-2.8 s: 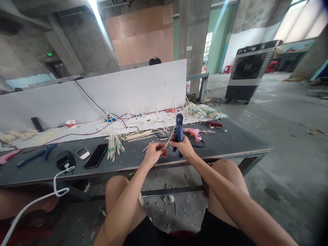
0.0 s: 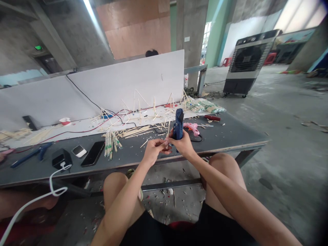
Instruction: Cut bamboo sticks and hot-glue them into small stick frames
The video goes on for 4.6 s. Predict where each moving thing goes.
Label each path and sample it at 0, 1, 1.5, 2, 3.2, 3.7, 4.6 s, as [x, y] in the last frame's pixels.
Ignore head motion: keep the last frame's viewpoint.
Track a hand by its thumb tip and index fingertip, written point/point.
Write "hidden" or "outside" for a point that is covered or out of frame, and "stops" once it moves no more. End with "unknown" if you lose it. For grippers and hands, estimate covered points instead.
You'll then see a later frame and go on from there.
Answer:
blue cutting pliers: [178, 126] [176, 127] [171, 137] [169, 142] [166, 145] [165, 145] [167, 142]
bamboo stick: [168, 133] [168, 133] [154, 129] [157, 135] [160, 136] stops
short bamboo piece: [166, 141] [166, 141] [152, 136] [154, 140] [154, 141] [154, 141] [144, 144]
left hand: [168, 141]/[169, 145] [169, 144]/[169, 145] [155, 139]/[154, 140] [156, 143]/[155, 145] [153, 144]/[153, 152] [153, 144]/[152, 152] [140, 142]/[140, 143]
right hand: [166, 138]/[172, 132] [165, 139]/[170, 134] [171, 148]/[173, 146] [168, 152]/[172, 152] [164, 153]/[170, 158] [166, 154]/[170, 156] [167, 150]/[171, 153]

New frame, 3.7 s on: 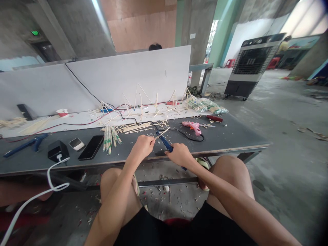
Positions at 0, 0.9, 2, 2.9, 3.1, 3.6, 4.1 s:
blue cutting pliers: [166, 143] [168, 139] [166, 139] [165, 138] [165, 138] [165, 136] [171, 135]
bamboo stick: [161, 134] [162, 132] [162, 129] [162, 128] [163, 128] [155, 130] [142, 128]
short bamboo piece: [155, 138] [143, 140] stops
left hand: [154, 141]/[153, 149] [140, 138]/[140, 139] [154, 133]/[155, 138] [154, 132]/[154, 138] [155, 132]/[154, 138] [154, 131]/[155, 135] [141, 130]/[145, 127]
right hand: [167, 152]/[170, 153] [168, 148]/[172, 151] [165, 147]/[170, 151] [164, 146]/[166, 149] [164, 145]/[166, 148] [164, 144]/[167, 148] [167, 141]/[170, 144]

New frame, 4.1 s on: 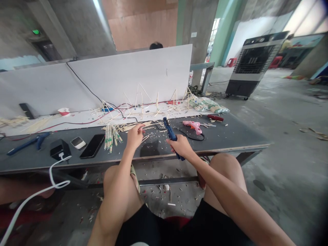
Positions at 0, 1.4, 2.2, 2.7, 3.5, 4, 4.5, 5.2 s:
blue cutting pliers: [171, 134] [176, 131] [187, 121] [190, 121] [191, 119] [195, 117] [195, 118] [172, 137]
long bamboo stick: hidden [150, 127] [175, 136] [180, 137] [181, 136] [183, 133] [182, 134] [165, 118]
short bamboo piece: [145, 139] [145, 139] [145, 139] [155, 142] [179, 148] [181, 144] [181, 144] [158, 131]
left hand: [142, 129]/[146, 126] [140, 130]/[142, 132] [163, 135]/[163, 137] [143, 137]/[143, 139] [182, 143]/[179, 147] [183, 147]/[181, 148] [183, 148]/[182, 150] [159, 134]/[158, 140]
right hand: [168, 140]/[171, 143] [172, 138]/[175, 141] [177, 128]/[179, 129] [181, 127]/[183, 128] [182, 125]/[183, 126] [184, 122]/[186, 124] [183, 123]/[186, 124] [170, 146]/[173, 147]

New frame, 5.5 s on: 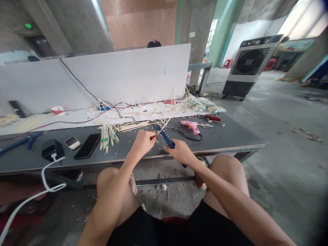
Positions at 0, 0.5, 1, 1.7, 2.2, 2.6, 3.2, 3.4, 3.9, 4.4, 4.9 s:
blue cutting pliers: [167, 139] [165, 140] [164, 141] [166, 137] [166, 136] [165, 136] [164, 136] [165, 135] [165, 135] [162, 132] [171, 130]
long bamboo stick: [165, 126] [165, 127] [166, 127] [162, 128] [166, 123] [167, 124] [167, 124] [167, 122] [168, 122] [147, 126] hidden
short bamboo piece: [156, 135] [154, 137] hidden hidden hidden hidden hidden hidden hidden hidden [145, 141]
left hand: [155, 137]/[154, 144] [153, 139]/[153, 146] [152, 139]/[152, 146] [148, 131]/[148, 137] [154, 130]/[156, 134] [154, 130]/[154, 137] [155, 129]/[154, 136] [156, 130]/[155, 134] [156, 129]/[151, 138] [147, 129]/[149, 131] [140, 135]/[141, 134]
right hand: [165, 147]/[170, 150] [165, 150]/[169, 152] [166, 150]/[168, 152] [167, 145]/[170, 148] [165, 145]/[170, 149] [166, 145]/[169, 149] [164, 145]/[166, 147] [165, 144]/[168, 147] [165, 143]/[168, 147] [163, 141]/[165, 144] [169, 138]/[172, 142]

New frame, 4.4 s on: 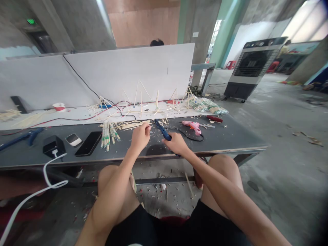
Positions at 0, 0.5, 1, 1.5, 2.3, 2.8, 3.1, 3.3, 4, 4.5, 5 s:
blue cutting pliers: [164, 131] [173, 129] [173, 130] [173, 130] [171, 139] [172, 140] [171, 139] [172, 138] [174, 137] [172, 133] [169, 135]
long bamboo stick: hidden hidden hidden hidden hidden hidden hidden hidden [137, 123] [154, 113] [161, 120]
left hand: [149, 128]/[151, 130] [142, 134]/[143, 132] [144, 134]/[145, 134] [149, 139]/[147, 138] [143, 136]/[143, 137] [142, 138]/[142, 139] [145, 139]/[143, 140] [140, 133]/[140, 135] [129, 128]/[130, 129] [150, 126]/[149, 123] [154, 124]/[153, 123]
right hand: [164, 140]/[167, 143] [171, 138]/[174, 141] [171, 139]/[175, 142] [175, 138]/[178, 136] [174, 145]/[179, 140] [174, 146]/[180, 141] [174, 146]/[180, 141] [175, 146]/[179, 141] [176, 143]/[180, 138] [171, 141]/[174, 143] [166, 143]/[170, 146]

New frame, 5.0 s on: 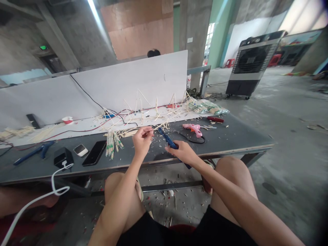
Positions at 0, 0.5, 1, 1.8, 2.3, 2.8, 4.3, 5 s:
long bamboo stick: [160, 126] [166, 128] [167, 128] [166, 127] [168, 129] stops
left hand: [153, 130]/[152, 129] [155, 131]/[154, 131] [156, 132]/[154, 132] [156, 132]/[155, 132] [160, 134]/[160, 134] [157, 133]/[157, 133] stops
right hand: [166, 148]/[171, 151] [169, 142]/[172, 146] [170, 142]/[172, 146] [169, 142]/[172, 146] [167, 145]/[170, 148] stops

